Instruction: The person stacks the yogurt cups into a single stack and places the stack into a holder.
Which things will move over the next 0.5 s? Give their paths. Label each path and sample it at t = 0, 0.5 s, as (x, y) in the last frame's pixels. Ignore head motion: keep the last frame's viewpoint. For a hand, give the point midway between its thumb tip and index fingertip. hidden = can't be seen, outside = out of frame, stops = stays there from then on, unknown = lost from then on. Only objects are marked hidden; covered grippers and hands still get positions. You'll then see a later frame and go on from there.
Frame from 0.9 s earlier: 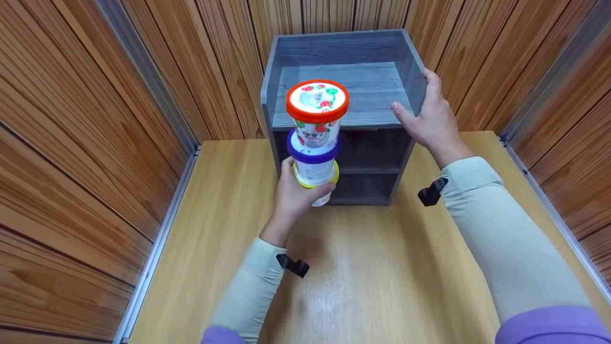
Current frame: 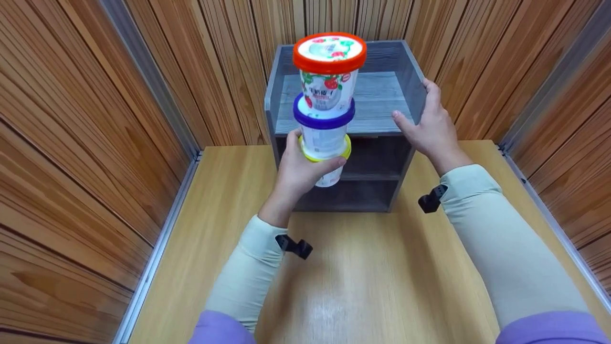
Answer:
stack of three yogurt cups: (326, 117) (328, 93)
left hand: (331, 144) (334, 125)

